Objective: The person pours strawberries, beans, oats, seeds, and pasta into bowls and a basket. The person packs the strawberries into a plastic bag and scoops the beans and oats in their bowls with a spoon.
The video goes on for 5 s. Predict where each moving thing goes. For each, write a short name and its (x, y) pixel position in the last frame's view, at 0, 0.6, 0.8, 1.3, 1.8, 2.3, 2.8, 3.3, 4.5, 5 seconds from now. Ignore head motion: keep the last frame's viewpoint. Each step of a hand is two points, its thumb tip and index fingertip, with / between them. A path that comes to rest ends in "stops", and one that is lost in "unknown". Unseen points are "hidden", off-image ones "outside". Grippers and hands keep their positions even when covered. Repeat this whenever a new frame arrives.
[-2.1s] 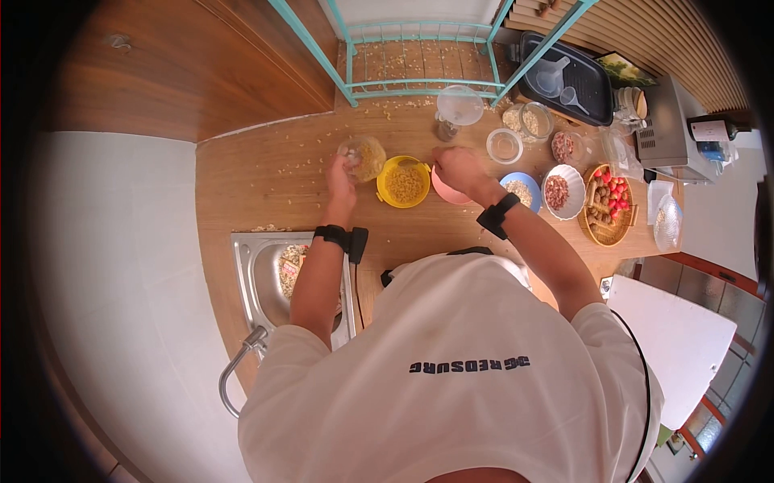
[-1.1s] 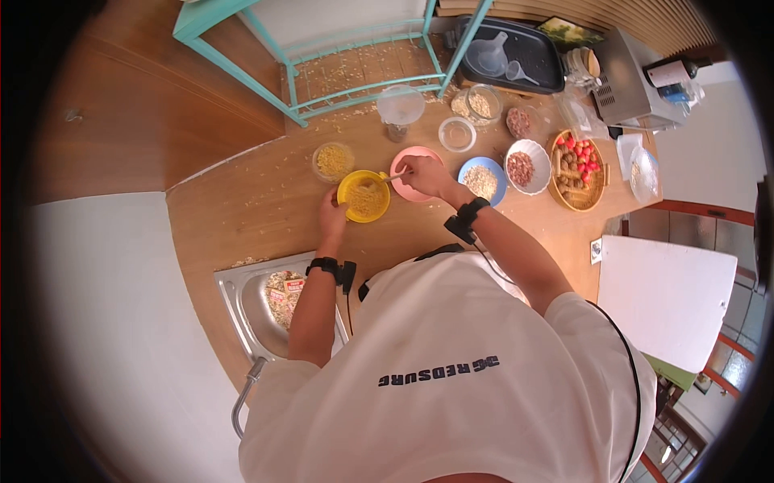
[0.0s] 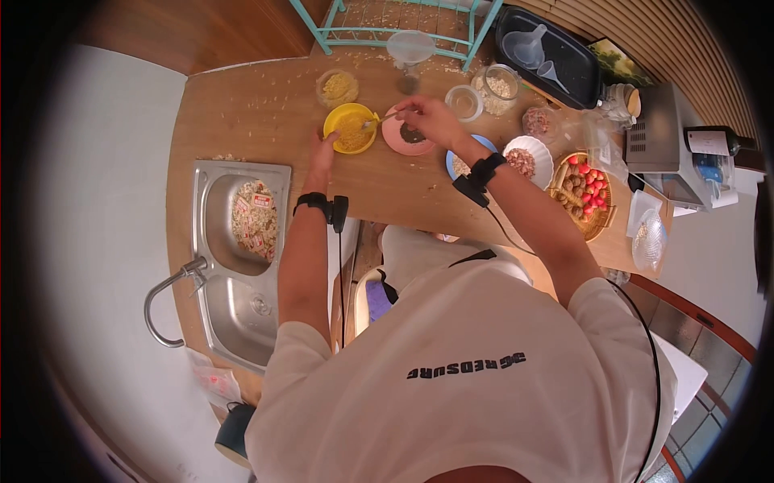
left hand: (338, 129)/(320, 126) (392, 107)/(378, 104) (457, 122)/(454, 120) (453, 144)/(443, 152) (469, 134)/(457, 141) (450, 143)/(442, 146) (442, 160)/(438, 151) (444, 166)/(440, 154) (456, 167)/(449, 158) (456, 165)/(451, 159)
right hand: (403, 115)/(401, 111) (468, 122)/(461, 117) (527, 126)/(519, 122) (561, 153)/(555, 151) (567, 146)/(561, 142) (546, 145)/(540, 143) (583, 166)/(581, 165) (574, 179)/(585, 172) (565, 186)/(573, 181) (587, 176)/(583, 175)

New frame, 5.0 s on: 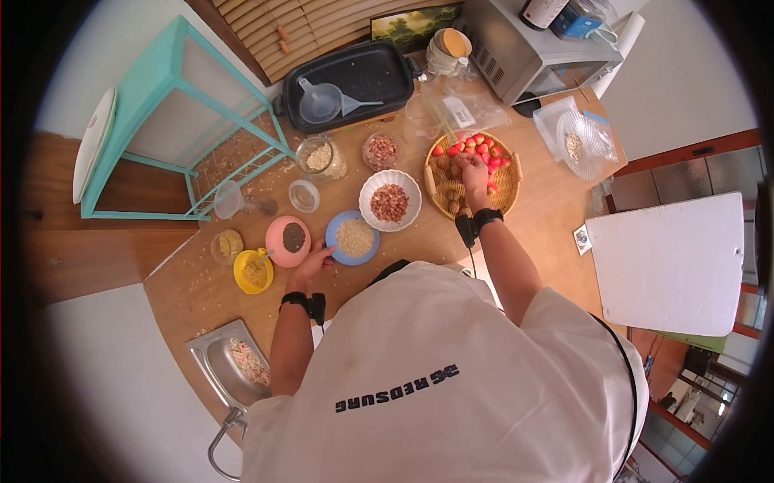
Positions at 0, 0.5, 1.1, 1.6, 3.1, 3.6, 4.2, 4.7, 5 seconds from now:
handful of walnuts: (461, 169) (455, 169) (464, 163) (375, 187) (339, 216) (350, 199) (347, 216) (368, 207) (359, 210)
left hand: (334, 246)/(335, 240) (336, 246)/(333, 240) (361, 197)/(366, 192) (367, 161)/(381, 156) (326, 199)/(340, 196) (343, 179)/(357, 175) (336, 196)/(352, 193) (350, 176)/(370, 188) (351, 192)/(363, 193)
right hand: (458, 155)/(458, 155) (435, 175)/(440, 159) (448, 165)/(452, 151) (380, 191)/(368, 180) (429, 117)/(429, 107) (359, 187)/(353, 178) (427, 118)/(432, 107) (363, 199)/(358, 188) (405, 137)/(412, 123)

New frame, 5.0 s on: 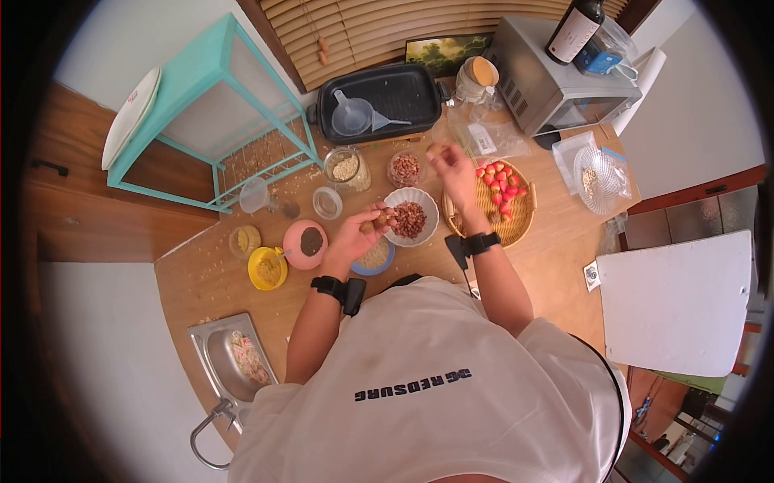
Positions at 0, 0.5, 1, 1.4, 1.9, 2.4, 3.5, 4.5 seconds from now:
handful of walnuts: (379, 221) (377, 211) (381, 214) (387, 213) (403, 181) (441, 150) stops
handful of walnuts: (470, 212) (470, 212) (470, 212) (470, 212) (470, 212) (470, 212) (459, 203) (467, 193)
left hand: (373, 204)/(385, 205) (371, 184)/(388, 208) (371, 193)/(383, 204) (376, 193)/(391, 205) (366, 190)/(381, 215) (339, 234)/(341, 248) (333, 263)/(337, 265) (333, 263)/(338, 265)
right hand: (430, 157)/(437, 145) (384, 207)/(384, 192) (426, 166)/(433, 147) (449, 148)/(457, 132) (397, 192)/(400, 173) (461, 146)/(467, 136) (457, 216)/(457, 200) (463, 198)/(465, 189)

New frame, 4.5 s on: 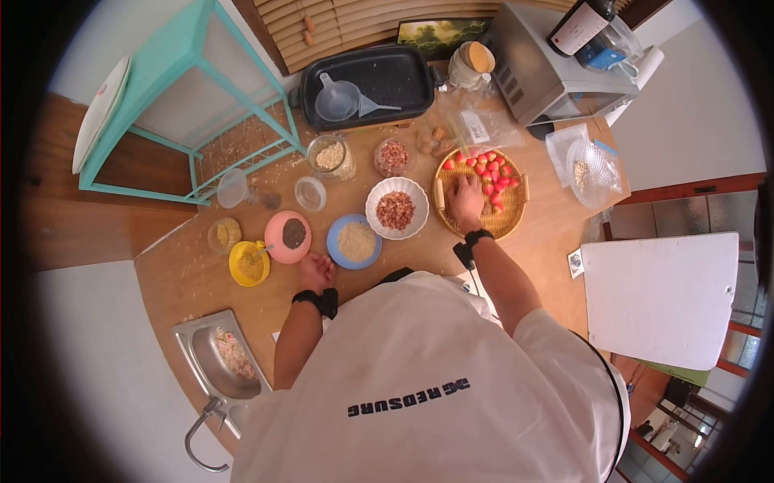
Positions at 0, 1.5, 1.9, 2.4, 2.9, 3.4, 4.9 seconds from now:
handful of walnuts: (460, 185) (466, 129) (463, 121) (438, 135) stops
handful of walnuts: hidden (450, 214) (450, 214) (450, 214) (450, 214) (465, 219) (449, 192)
right hand: (454, 188)/(456, 179) (480, 105)/(465, 109) (466, 114)/(464, 106) (460, 100)/(463, 97) (485, 161)/(488, 166) (470, 227)/(477, 224) (448, 199)/(446, 182)

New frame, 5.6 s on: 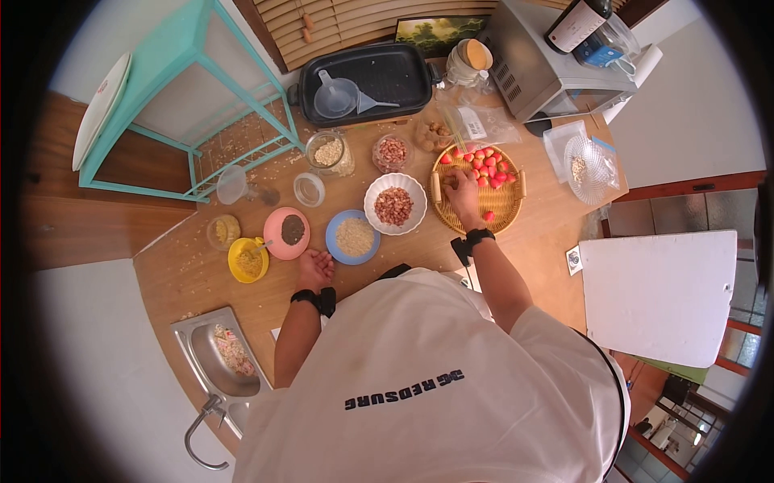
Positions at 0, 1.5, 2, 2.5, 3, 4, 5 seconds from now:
handful of walnuts: (451, 181) (484, 169) (473, 122) (475, 120) (461, 109) (436, 129) (436, 129)
right hand: (447, 187)/(448, 174) (486, 154)/(478, 146) (477, 97)/(464, 94) (481, 95)/(474, 91) (457, 98)/(457, 88) (457, 91)/(462, 80) (461, 144)/(470, 128)

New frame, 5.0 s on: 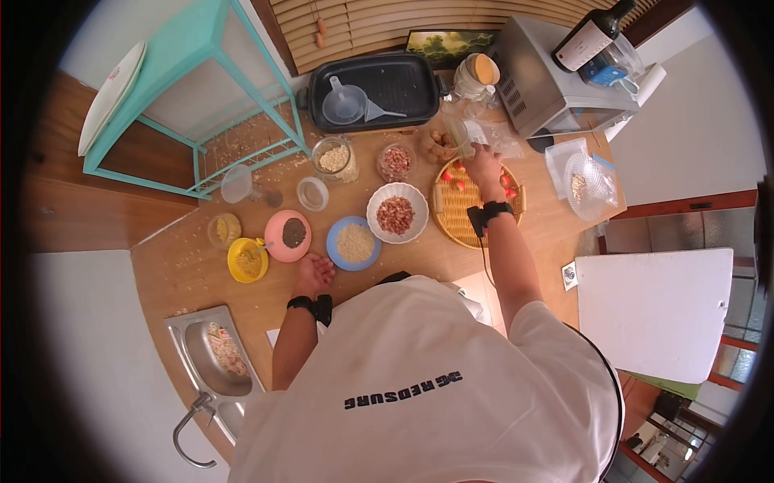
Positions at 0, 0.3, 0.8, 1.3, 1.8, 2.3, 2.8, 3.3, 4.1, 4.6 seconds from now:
clear zip plastic bag: (485, 136) (481, 141) (518, 112) (407, 155) (362, 157) (379, 167) (383, 184) (394, 180) (404, 187) (403, 186)
handful of strawberries: hidden hidden (495, 177) (495, 177) (495, 177) (489, 177) (478, 177) (476, 182) (427, 164) (431, 165)
left hand: (318, 256)/(324, 259) (323, 255)/(323, 265) (388, 167)/(395, 188) (385, 152)/(373, 176) (341, 169)/(335, 165) (338, 177)/(346, 154) (352, 190)/(368, 160) (390, 199)/(382, 164) (396, 203)/(385, 166) (405, 203)/(394, 174)
right hand: (465, 157)/(474, 142) (469, 160)/(473, 153) (514, 121)/(512, 126) (410, 169)/(404, 174) (484, 170)/(492, 163) (460, 177)/(472, 167) (446, 184)/(459, 165) (458, 185)/(463, 176) (405, 136)/(401, 146) (400, 149)/(395, 166)

